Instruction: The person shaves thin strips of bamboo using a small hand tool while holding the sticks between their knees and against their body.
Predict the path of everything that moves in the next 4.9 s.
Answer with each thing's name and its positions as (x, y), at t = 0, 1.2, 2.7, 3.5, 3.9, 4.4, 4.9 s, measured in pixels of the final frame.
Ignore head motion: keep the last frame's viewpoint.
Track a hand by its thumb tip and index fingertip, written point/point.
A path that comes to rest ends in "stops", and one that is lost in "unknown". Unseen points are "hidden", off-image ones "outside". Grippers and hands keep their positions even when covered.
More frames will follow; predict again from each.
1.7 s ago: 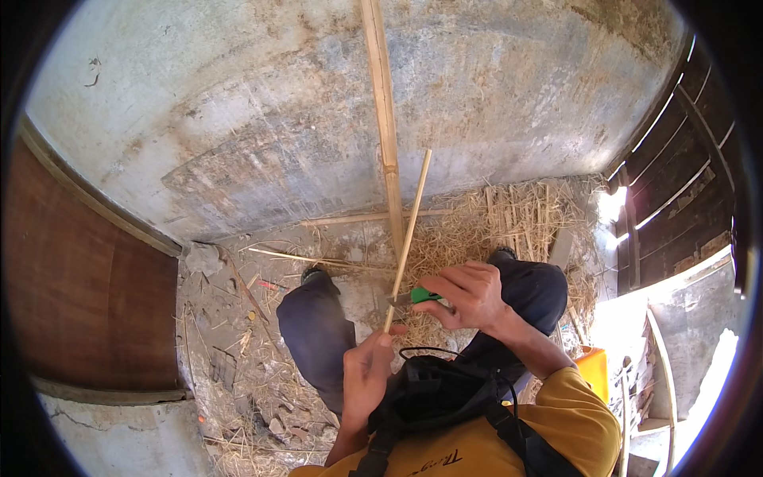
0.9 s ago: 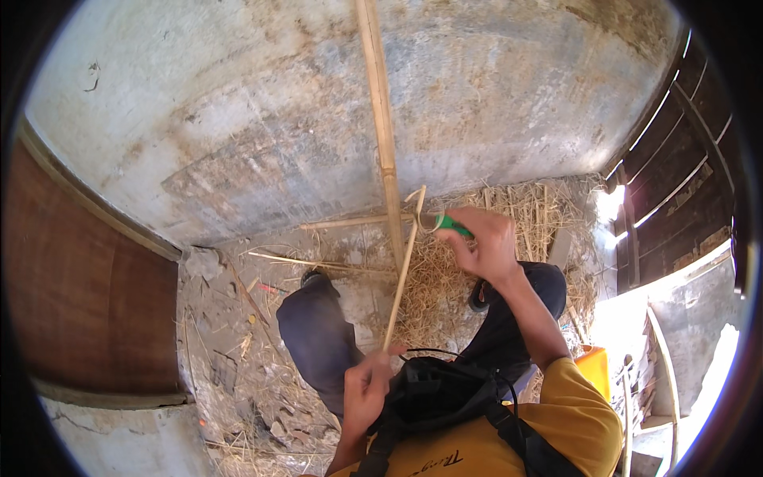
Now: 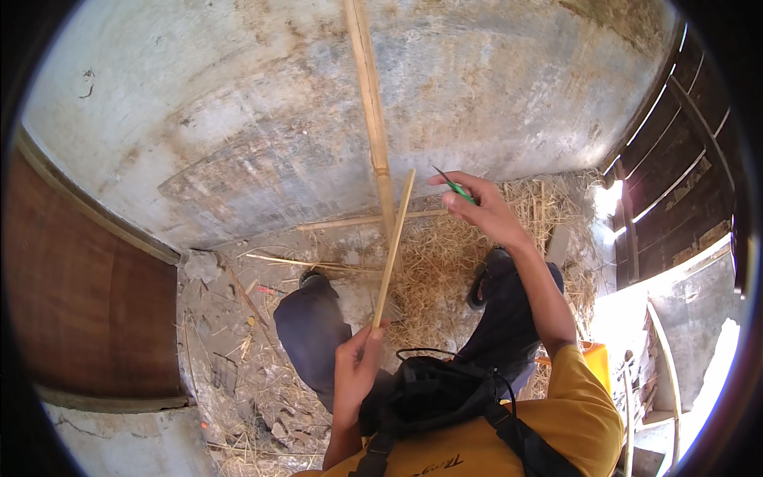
flat bamboo strip: (384, 290) (398, 261) (379, 235) (388, 237) (387, 234) (382, 245) (392, 264)
green utility knife: (458, 190) (451, 193) (399, 281) (431, 239) (408, 271) (406, 262) (434, 213)
left hand: (379, 332)/(388, 322) (392, 338)/(387, 317) (381, 307)/(375, 287) (391, 323)/(386, 300) (388, 318)/(381, 296) (383, 326)/(379, 308) (394, 344)/(389, 337)
right hand: (440, 195)/(434, 187) (429, 202)/(415, 191) (395, 295)/(399, 272) (416, 252)/(422, 235) (401, 284)/(405, 263) (402, 275)/(406, 254) (424, 222)/(430, 207)

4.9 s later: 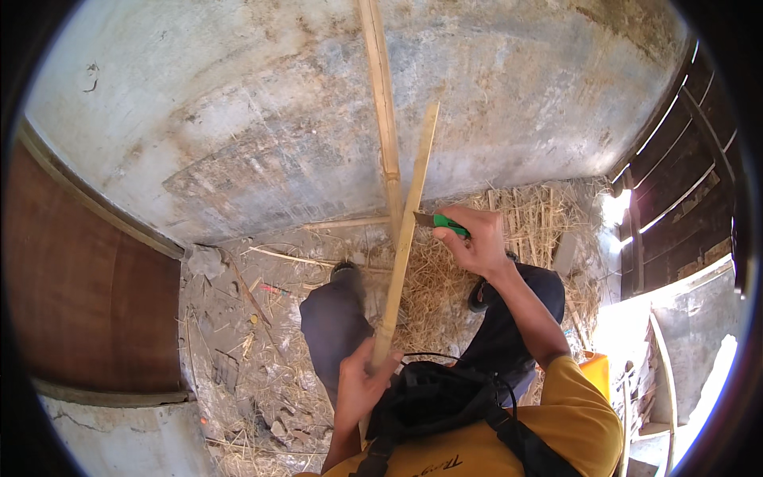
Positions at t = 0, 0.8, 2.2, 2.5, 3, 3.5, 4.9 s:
flat bamboo strip: (398, 272) (383, 258) (378, 273) (377, 276) (396, 296) (388, 310) (385, 296)
green utility knife: (444, 222) (406, 291) (408, 263) (406, 263) (459, 191) (456, 181) (425, 244)
left hand: (399, 352)/(393, 345) (400, 325)/(390, 311) (378, 322)/(379, 335) (375, 322)/(378, 338) (387, 347)/(387, 355) (384, 357)/(381, 361) (385, 338)/(373, 342)
right hand: (433, 231)/(439, 215) (401, 308)/(406, 287) (401, 275)/(409, 256) (401, 277)/(409, 255) (448, 196)/(455, 188) (449, 181)/(455, 178) (418, 256)/(426, 240)

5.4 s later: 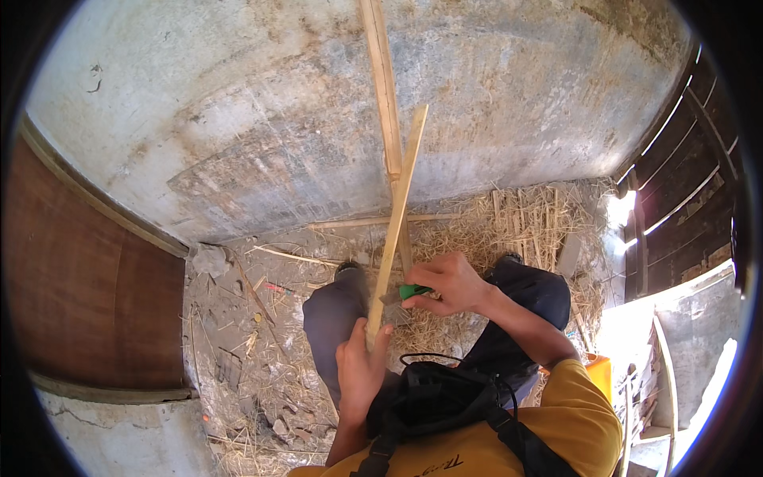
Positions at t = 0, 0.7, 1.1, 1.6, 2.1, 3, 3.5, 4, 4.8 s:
flat bamboo strip: (384, 274) (382, 277) (381, 285) (392, 301) (391, 295) (381, 293) (383, 297) (384, 307) (345, 310)
green utility knife: (409, 291) (412, 270) (412, 267) (448, 207) (414, 269) (402, 285) (420, 250) (435, 217) (488, 178)
left hand: (390, 328)/(375, 325) (386, 325)/(374, 330) (383, 332)/(375, 337) (389, 351)/(382, 351) (385, 345)/(384, 354) (379, 340)/(379, 344) (381, 346)/(379, 354) (379, 353)/(378, 363) (338, 363)/(337, 371)
right hand: (404, 305)/(412, 289) (407, 284)/(415, 266) (406, 280)/(414, 263) (437, 213)/(443, 207) (410, 280)/(422, 267) (397, 299)/(407, 280) (414, 262)/(426, 249) (428, 224)/(435, 215) (476, 186)/(490, 186)

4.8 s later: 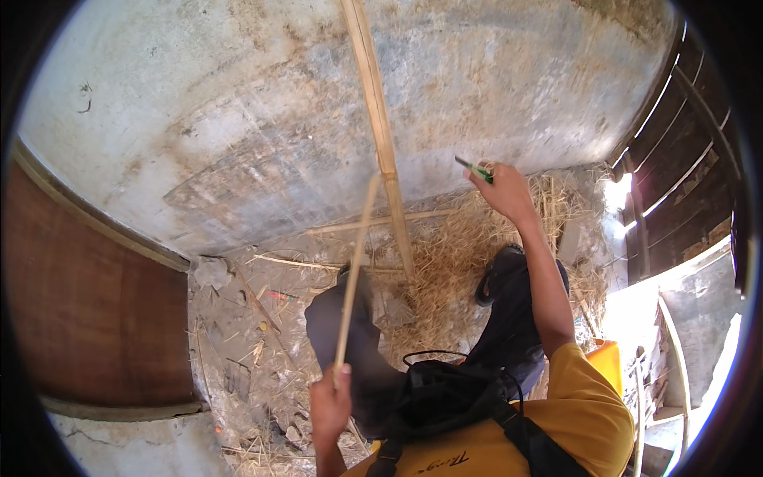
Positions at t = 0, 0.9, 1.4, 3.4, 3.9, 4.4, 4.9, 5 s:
flat bamboo strip: (347, 312) (233, 312) (226, 313) (429, 211) (400, 208) (410, 225) (406, 199) (405, 207)
green utility knife: (480, 172) (448, 213) (429, 229) (465, 204) (453, 222) (431, 203) (436, 204) (429, 218)
right hand: (468, 180)/(483, 179) (441, 225)/(442, 201) (422, 241)/(420, 186) (434, 216)/(431, 211) (423, 233)/(425, 217) (429, 211)/(430, 199) (433, 214)/(436, 200) (427, 228)/(430, 212)

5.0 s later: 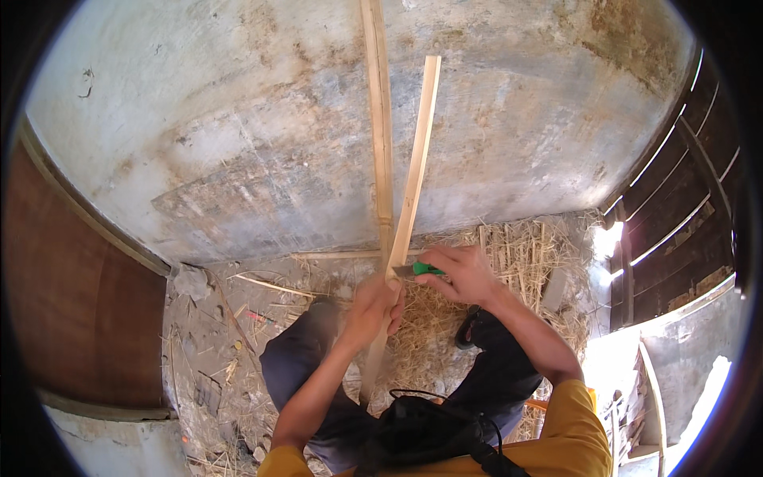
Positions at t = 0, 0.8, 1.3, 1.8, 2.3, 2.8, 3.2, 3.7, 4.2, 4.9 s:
flat bamboo strip: (398, 254) (404, 256) (436, 263) (459, 201) (486, 186) (411, 227) (393, 299) (404, 277) (387, 275) (391, 282)
green utility knife: (422, 268) (433, 247) (519, 186) (511, 198) (506, 207) (502, 207) (470, 233) (435, 266) (425, 282) (417, 289)
left hand: (392, 280)/(399, 294) (400, 282)/(400, 303) (417, 303)/(420, 304) (447, 245)/(450, 246) (493, 208)/(478, 208) (418, 242)/(408, 262) (397, 306)/(402, 318) (407, 297)/(411, 312) (408, 305)/(400, 306) (423, 311)/(408, 296)
right hand: (419, 279)/(424, 263) (430, 252)/(435, 239) (518, 188)/(513, 185) (506, 198)/(505, 194) (500, 206)/(499, 201) (497, 208)/(495, 205) (453, 237)/(455, 209) (426, 277)/(431, 256) (419, 294)/(424, 278) (415, 297)/(419, 286)

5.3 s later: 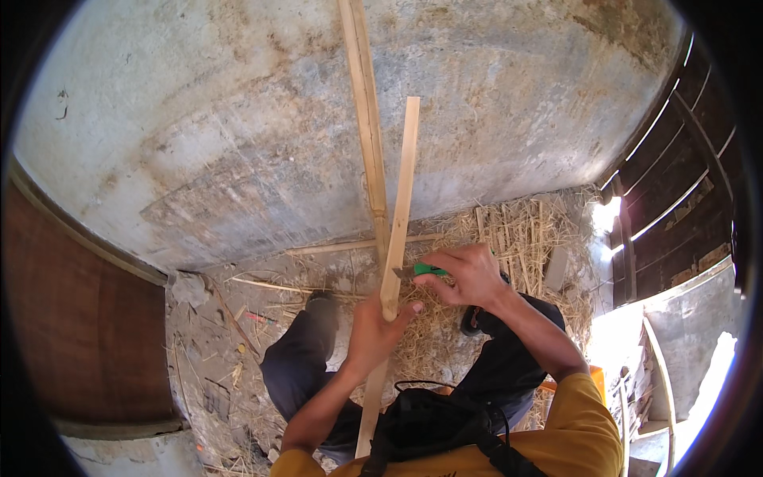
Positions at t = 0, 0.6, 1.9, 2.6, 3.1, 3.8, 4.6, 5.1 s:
flat bamboo strip: (391, 284) (410, 305) (419, 305) (401, 305) (392, 300) (381, 299) (390, 306) (401, 318)
green utility knife: (423, 270) (470, 194) (478, 217) (450, 231) (464, 234) (416, 285) (438, 247) (483, 197)
left hand: (418, 307)/(404, 296) (426, 328)/(413, 321) (421, 311)/(428, 316) (422, 310)/(419, 317) (410, 296)/(406, 305) (410, 300)/(393, 310) (420, 314)/(396, 320) (431, 324)/(409, 328)
right hand: (420, 280)/(427, 266) (459, 195)/(466, 193) (449, 230)/(444, 211) (442, 245)/(446, 230) (459, 244)/(462, 232) (415, 295)/(417, 280) (435, 253)/(439, 243) (474, 202)/(478, 200)

